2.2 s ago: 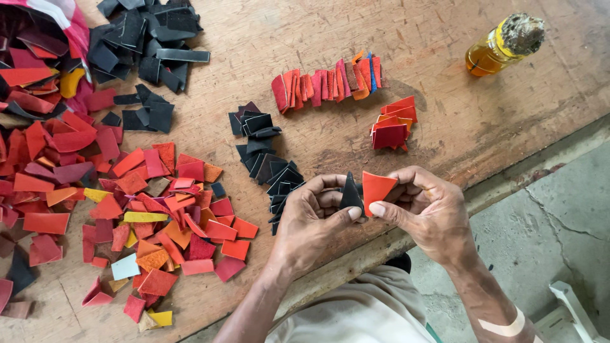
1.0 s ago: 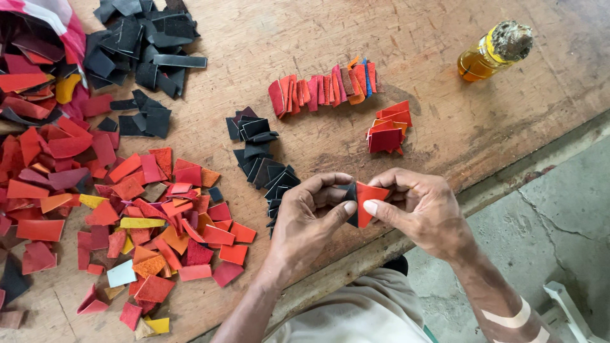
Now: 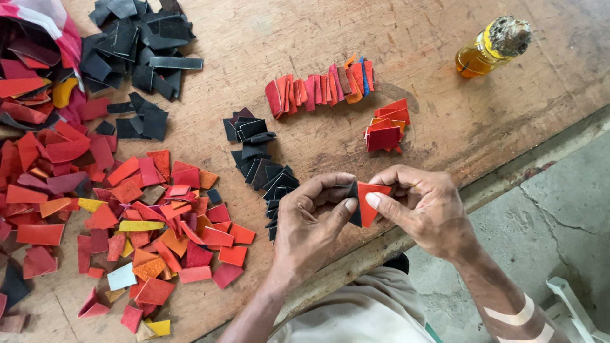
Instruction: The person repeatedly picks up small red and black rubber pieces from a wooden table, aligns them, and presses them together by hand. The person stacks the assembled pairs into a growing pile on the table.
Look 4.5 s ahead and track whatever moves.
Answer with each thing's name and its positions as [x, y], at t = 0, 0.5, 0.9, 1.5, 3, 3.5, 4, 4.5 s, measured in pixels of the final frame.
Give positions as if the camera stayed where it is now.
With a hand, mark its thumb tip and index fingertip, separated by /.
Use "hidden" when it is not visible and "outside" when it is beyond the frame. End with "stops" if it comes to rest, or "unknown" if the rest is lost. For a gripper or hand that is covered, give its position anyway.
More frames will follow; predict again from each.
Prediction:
black triangular rubber piece: [355, 206] [351, 209] [352, 211] [349, 209] [380, 46] hidden hidden hidden
orange-red tapered rubber piece: [370, 199] [368, 200] [369, 201] [367, 199] [387, 70] hidden hidden hidden
black rectangular rubber strip: hidden hidden hidden hidden [330, 199] [339, 197] [349, 196] [337, 197]
black triangular rubber piece: hidden hidden hidden hidden [350, 192] [348, 192] [363, 214] [369, 205]
left hand: [356, 204]/[351, 178] [350, 196]/[343, 172] [351, 197]/[342, 170] [349, 191]/[342, 168] [271, 193]/[263, 169] [330, 238]/[332, 188] [336, 234]/[342, 198] [360, 272]/[369, 251]
right hand: [372, 199]/[368, 190] [369, 197]/[367, 183] [367, 200]/[365, 184] [367, 192]/[365, 183] [437, 151]/[436, 125] [354, 196]/[361, 184] [386, 210]/[369, 199] [386, 181]/[380, 170]

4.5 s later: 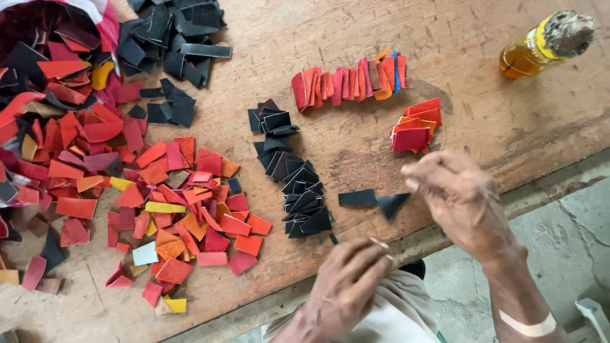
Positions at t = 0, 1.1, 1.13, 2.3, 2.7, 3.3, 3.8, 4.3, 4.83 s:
crimson square rubber piece: [411, 139] [404, 147] [404, 149] [416, 194] [443, 184] [393, 200] [398, 192] [390, 181] [394, 181]
black angular rubber piece: [314, 224] [314, 224] [314, 224] [314, 224] [314, 224] [314, 224] [314, 224] [312, 207] [321, 243]
left hand: [375, 275]/[387, 255] [345, 245]/[353, 227] [355, 253]/[363, 235] [393, 188]/[399, 139] [375, 172]/[393, 129] [293, 214]/[292, 197] [374, 270]/[388, 245] [306, 221]/[306, 199] [311, 249]/[310, 239]
right hand: [411, 184]/[406, 172] [429, 148]/[418, 147] [429, 149]/[416, 148] [430, 197]/[426, 188] [445, 184]/[446, 166] [403, 202]/[396, 179] [407, 193]/[401, 172] [400, 181]/[395, 163] [405, 181]/[401, 161]

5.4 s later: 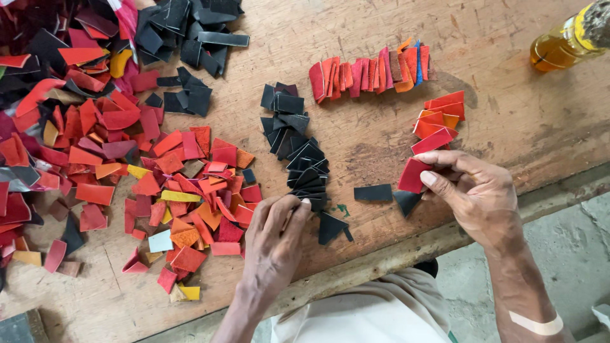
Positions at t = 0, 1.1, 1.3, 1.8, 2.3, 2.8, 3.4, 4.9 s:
crimson square rubber piece: [414, 176] [401, 195] [404, 206] [397, 205] [393, 208] [392, 208] [399, 212] [403, 206]
black four-sided rubber piece: [314, 204] [310, 244] [317, 220] [364, 205] [368, 207] [369, 208] [376, 212] [379, 205]
left hand: [300, 224]/[307, 199] [303, 246]/[307, 236] [318, 232]/[319, 214] [373, 216]/[371, 190] [370, 209]/[373, 191] [372, 202]/[376, 192] [375, 203]/[383, 198] [385, 211]/[386, 187]
right hand: [425, 177]/[421, 156] [410, 192]/[400, 178] [412, 199]/[397, 183] [404, 207]/[401, 187] [399, 209]/[395, 191] [394, 207]/[394, 189] [395, 201]/[394, 193] [408, 214]/[401, 201]

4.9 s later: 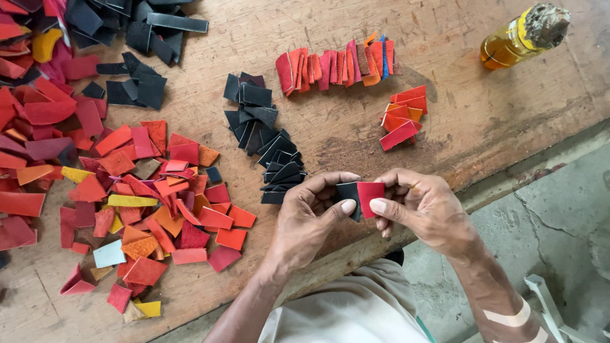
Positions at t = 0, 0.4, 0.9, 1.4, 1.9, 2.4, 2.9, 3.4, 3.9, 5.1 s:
crimson square rubber piece: [371, 198] [373, 194] [370, 192] [373, 190] [372, 191] [371, 186] [421, 66] hidden hidden hidden
black four-sided rubber piece: [348, 198] [348, 193] [344, 190] [347, 190] [346, 193] [345, 194] [410, 39] hidden hidden hidden
black rectangular rubber piece: [273, 198] [273, 198] [273, 198] [273, 198] [273, 198] [273, 198] [273, 198] [290, 193] hidden [331, 209]
narrow red rubber strip: [398, 135] [398, 135] [398, 135] [398, 135] [398, 135] [398, 135] [398, 135] [398, 135] [394, 139] [395, 180]
left hand: [354, 204]/[354, 181] [355, 204]/[353, 179] [355, 204]/[351, 176] [354, 206]/[349, 177] [354, 204]/[353, 185] [363, 203]/[361, 194] [264, 191]/[257, 181] [278, 218]/[283, 197] [277, 239]/[282, 223] [332, 215]/[329, 190]
right hand: [376, 206]/[369, 194] [376, 202]/[372, 191] [370, 204]/[368, 187] [371, 206]/[368, 189] [364, 200]/[365, 189] [370, 202]/[366, 189] [483, 123]/[466, 107] [460, 135]/[459, 128] [409, 136]/[397, 126] [399, 186]/[402, 172]

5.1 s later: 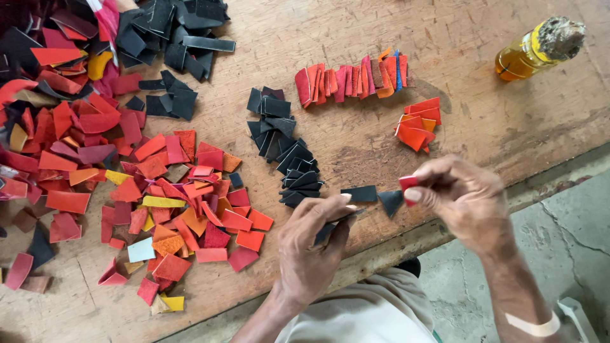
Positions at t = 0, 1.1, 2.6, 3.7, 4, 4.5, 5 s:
black rectangular rubber piece: [345, 215] [349, 214] [354, 220] [360, 194] [357, 192] [365, 186] [366, 185]
narrow red rubber strip: [409, 189] [367, 216] [373, 220] [378, 196] [375, 194] [383, 187] [382, 187]
left hand: [347, 222]/[344, 197] [353, 213]/[346, 195] [357, 210]/[359, 196] [362, 209]/[362, 187] [361, 210]/[360, 186] [367, 208]/[365, 184] [369, 205]/[369, 187]
right hand: [413, 195]/[416, 181] [372, 215]/[371, 196] [377, 217]/[375, 204] [381, 209]/[380, 200] [377, 216]/[374, 202] [378, 206]/[376, 194] [374, 205]/[374, 196]

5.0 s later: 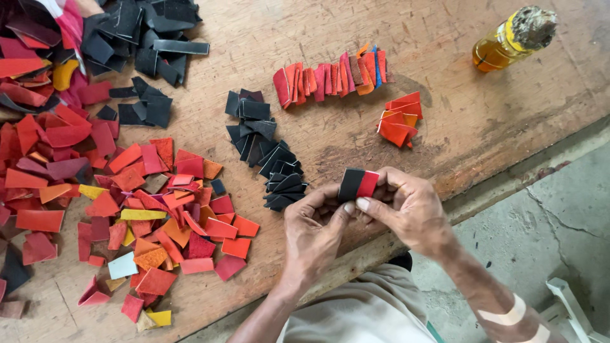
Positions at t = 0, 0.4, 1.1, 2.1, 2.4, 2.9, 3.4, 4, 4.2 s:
black rectangular rubber strip: [346, 193] [346, 193] [346, 193] [346, 193] [346, 193] [346, 193] [359, 201] [348, 197] [348, 197]
black rectangular rubber piece: [351, 184] [356, 186] [362, 196] hidden hidden hidden hidden hidden hidden
narrow red rubber strip: [368, 185] [373, 189] [368, 215] hidden hidden hidden hidden hidden hidden
small orange rubber piece: [394, 133] [394, 133] [394, 133] [386, 150] [403, 161] [407, 178] [391, 188] [402, 176] [396, 176]
left hand: [356, 204]/[355, 185] [357, 202]/[358, 186] [312, 234]/[307, 204] [256, 207]/[248, 188] [272, 206]/[265, 190] [331, 214]/[344, 173] [344, 211]/[351, 194] [275, 220]/[283, 199] [276, 215]/[287, 194]
right hand: [361, 203]/[360, 194] [365, 199]/[362, 197] [381, 197]/[371, 186] [391, 148]/[393, 142] [408, 163]/[408, 159] [405, 174]/[405, 162] [392, 203]/[391, 172] [403, 186]/[406, 159] [398, 188]/[401, 160]

